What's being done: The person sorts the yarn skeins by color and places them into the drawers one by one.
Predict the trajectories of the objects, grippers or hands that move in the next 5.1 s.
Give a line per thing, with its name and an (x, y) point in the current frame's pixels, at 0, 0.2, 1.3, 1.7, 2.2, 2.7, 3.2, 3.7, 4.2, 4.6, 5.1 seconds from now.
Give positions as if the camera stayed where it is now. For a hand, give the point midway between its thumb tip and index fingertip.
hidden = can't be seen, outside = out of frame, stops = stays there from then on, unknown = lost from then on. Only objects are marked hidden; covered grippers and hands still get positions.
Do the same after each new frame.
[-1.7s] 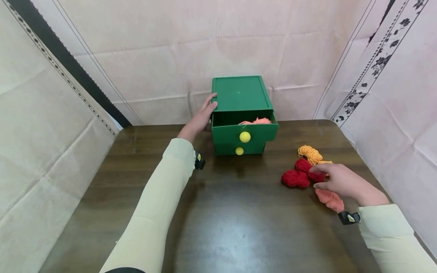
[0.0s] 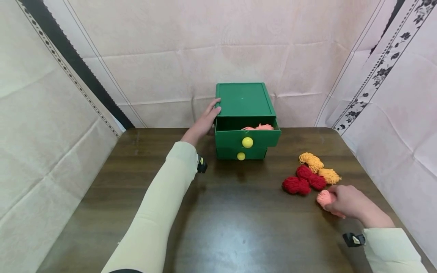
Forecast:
pink yarn skein: (330, 202) (329, 196) (311, 162) (303, 151) (290, 134) (268, 120) (244, 117) (231, 127) (232, 127) (232, 127) hidden
green drawer with yellow knob: (248, 136) (248, 136) (248, 136) (248, 136) (248, 136) (248, 136) (248, 136) (248, 136) (247, 136) (247, 135) (246, 126)
right hand: (325, 202) (323, 195) (308, 162) (302, 153) (288, 135) (266, 120) (241, 119) (233, 124) (241, 146) (241, 145) (240, 133)

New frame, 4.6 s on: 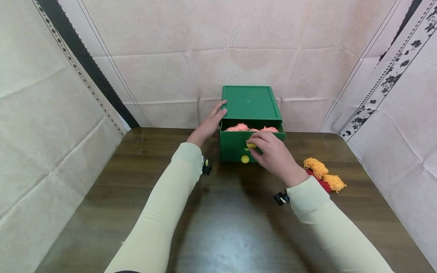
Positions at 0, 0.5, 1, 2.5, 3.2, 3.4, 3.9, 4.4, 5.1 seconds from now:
green drawer with yellow knob: (252, 137) (251, 128) stops
right hand: (247, 148) (246, 136) (245, 132) (245, 143) (243, 146) (243, 146) (244, 148) (244, 151) (243, 155)

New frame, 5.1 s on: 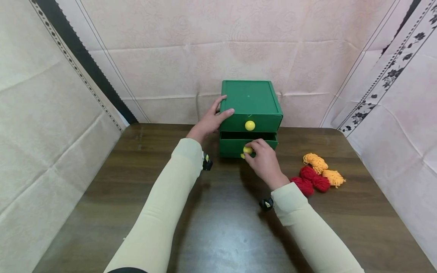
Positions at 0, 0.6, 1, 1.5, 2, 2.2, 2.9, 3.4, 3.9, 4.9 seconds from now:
right hand: (243, 151) (243, 155) (244, 158) (244, 160) (244, 162) (245, 162) (252, 164) (264, 168) (272, 170) (285, 176)

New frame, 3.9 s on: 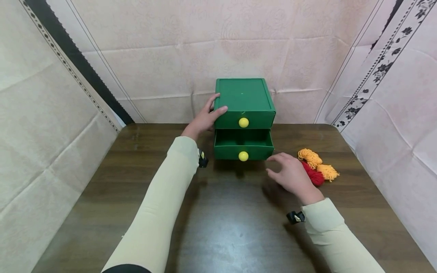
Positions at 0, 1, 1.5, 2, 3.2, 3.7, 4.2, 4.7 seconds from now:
red yarn skein: (295, 181) (295, 181) (291, 180) (290, 180) (288, 173) (286, 162) (288, 153) (284, 145)
right hand: (266, 166) (279, 172) (282, 177) (284, 180) (283, 173) (282, 162) (284, 151) (280, 144)

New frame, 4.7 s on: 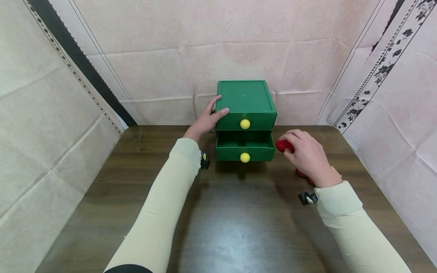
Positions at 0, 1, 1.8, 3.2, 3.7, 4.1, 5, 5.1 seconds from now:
red yarn skein: (285, 146) (270, 140) (260, 139) (252, 145) stops
right hand: (282, 145) (265, 139) (256, 138) (264, 141) (270, 140) (275, 141) (287, 144) (289, 145)

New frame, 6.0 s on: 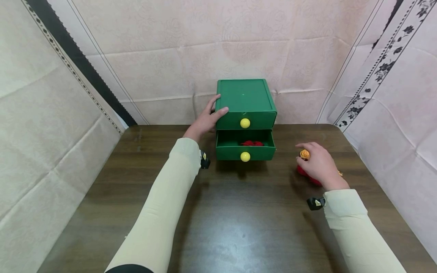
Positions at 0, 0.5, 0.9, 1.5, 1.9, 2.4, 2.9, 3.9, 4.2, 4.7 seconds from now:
red yarn skein: (308, 176) (308, 176) (307, 170) (307, 169) (304, 170) (299, 168) (297, 159) (294, 149) (292, 144) (287, 139)
right hand: (296, 153) (299, 159) (301, 164) (302, 169) (301, 170) (297, 168) (295, 159) (292, 147) (290, 143) (284, 137)

